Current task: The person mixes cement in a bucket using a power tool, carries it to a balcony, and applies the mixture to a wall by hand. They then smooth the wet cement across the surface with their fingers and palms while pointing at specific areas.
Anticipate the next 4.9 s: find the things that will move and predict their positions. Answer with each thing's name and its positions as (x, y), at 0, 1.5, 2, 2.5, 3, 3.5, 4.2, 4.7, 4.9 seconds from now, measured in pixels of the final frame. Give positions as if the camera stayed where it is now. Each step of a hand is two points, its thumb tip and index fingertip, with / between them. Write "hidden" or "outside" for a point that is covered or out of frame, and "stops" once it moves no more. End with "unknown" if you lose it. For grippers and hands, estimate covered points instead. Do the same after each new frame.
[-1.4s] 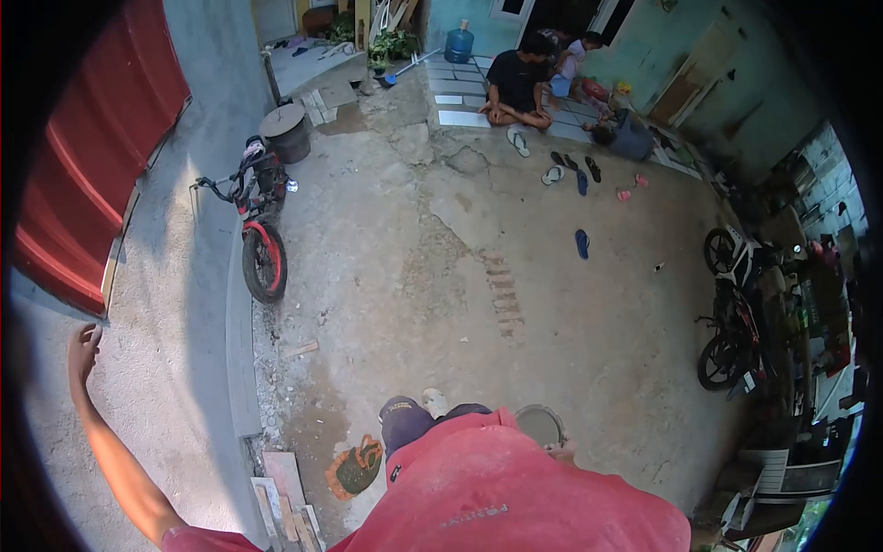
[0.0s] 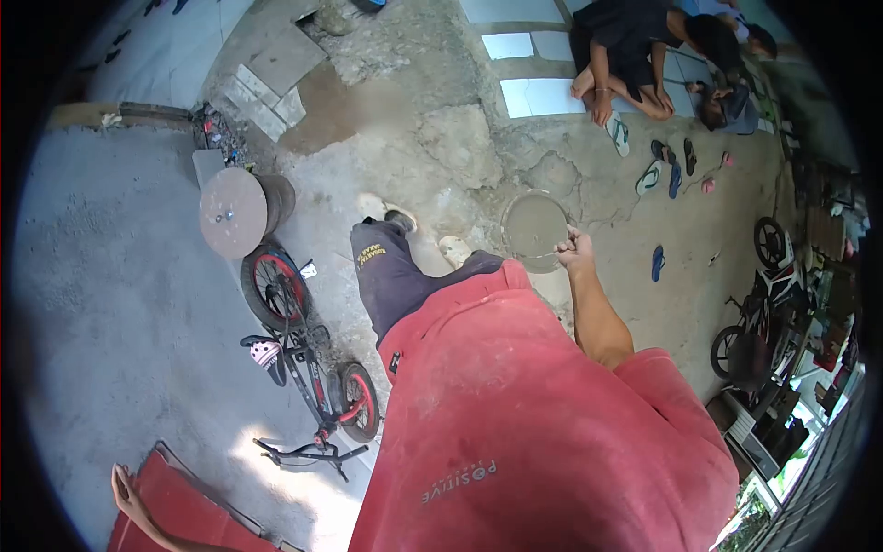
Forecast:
cement bucket with wire handle: (535, 230) outside outside hidden hidden hidden hidden hidden hidden
right hand: (569, 223)/(574, 233) outside unknown

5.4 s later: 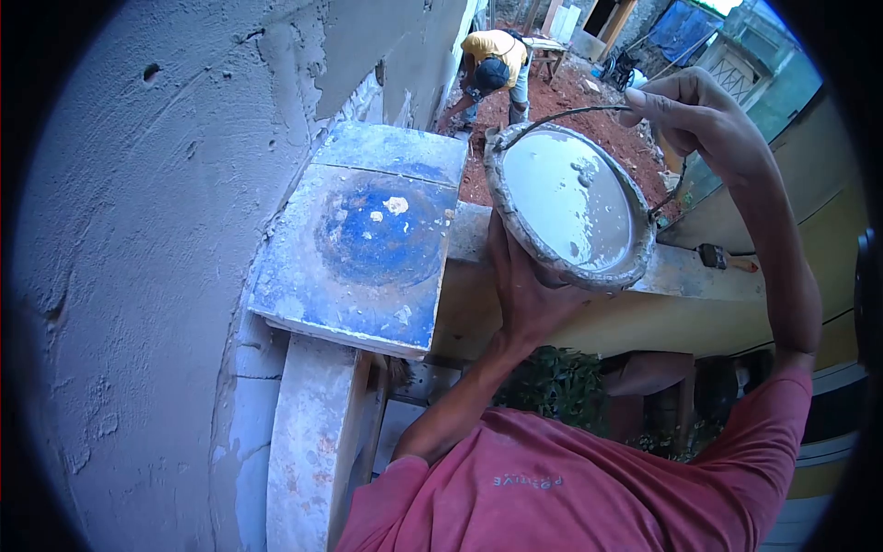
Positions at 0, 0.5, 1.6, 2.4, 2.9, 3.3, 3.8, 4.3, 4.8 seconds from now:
cement bucket with wire handle: (568, 208) (604, 211) (570, 216) (548, 211) (557, 210) (554, 207) (562, 211) stops
left hand: (601, 276)/(519, 200) (595, 283)/(524, 213) (544, 292)/(529, 261) (543, 291)/(532, 269) (539, 288)/(527, 260) (535, 288)/(519, 258) (524, 318)/(494, 274) unknown
right hand: (636, 97)/(642, 125) (634, 115)/(631, 123) (621, 233)/(614, 221) (581, 233)/(568, 217) (591, 224)/(580, 207) (581, 219)/(572, 201) (648, 154)/(642, 146) (598, 174)/(592, 168) (598, 180)/(593, 178)

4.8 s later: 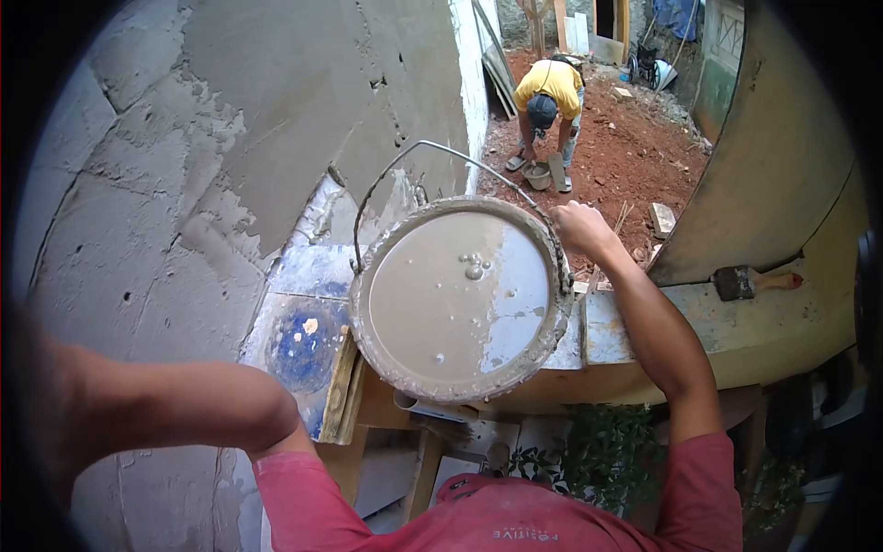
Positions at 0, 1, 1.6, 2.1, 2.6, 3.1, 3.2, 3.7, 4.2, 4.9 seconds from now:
right hand: (566, 225)/(562, 223) (550, 234)/(551, 233) (551, 239)/(551, 237) stops

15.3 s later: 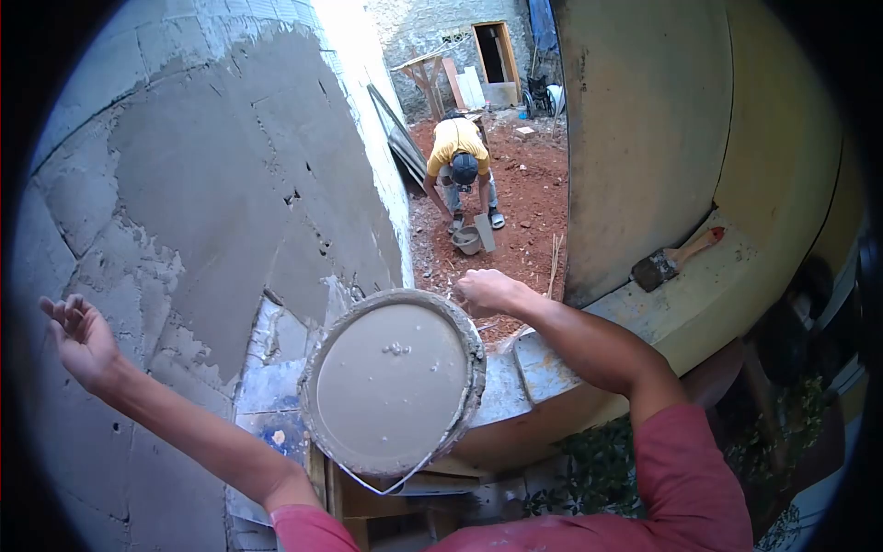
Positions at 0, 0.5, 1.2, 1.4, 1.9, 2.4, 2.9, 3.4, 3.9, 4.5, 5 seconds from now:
left hand: (50, 318)/(49, 305) (44, 312)/(48, 310) (38, 338)/(42, 334) (40, 322)/(42, 315) (43, 314)/(39, 306) unknown

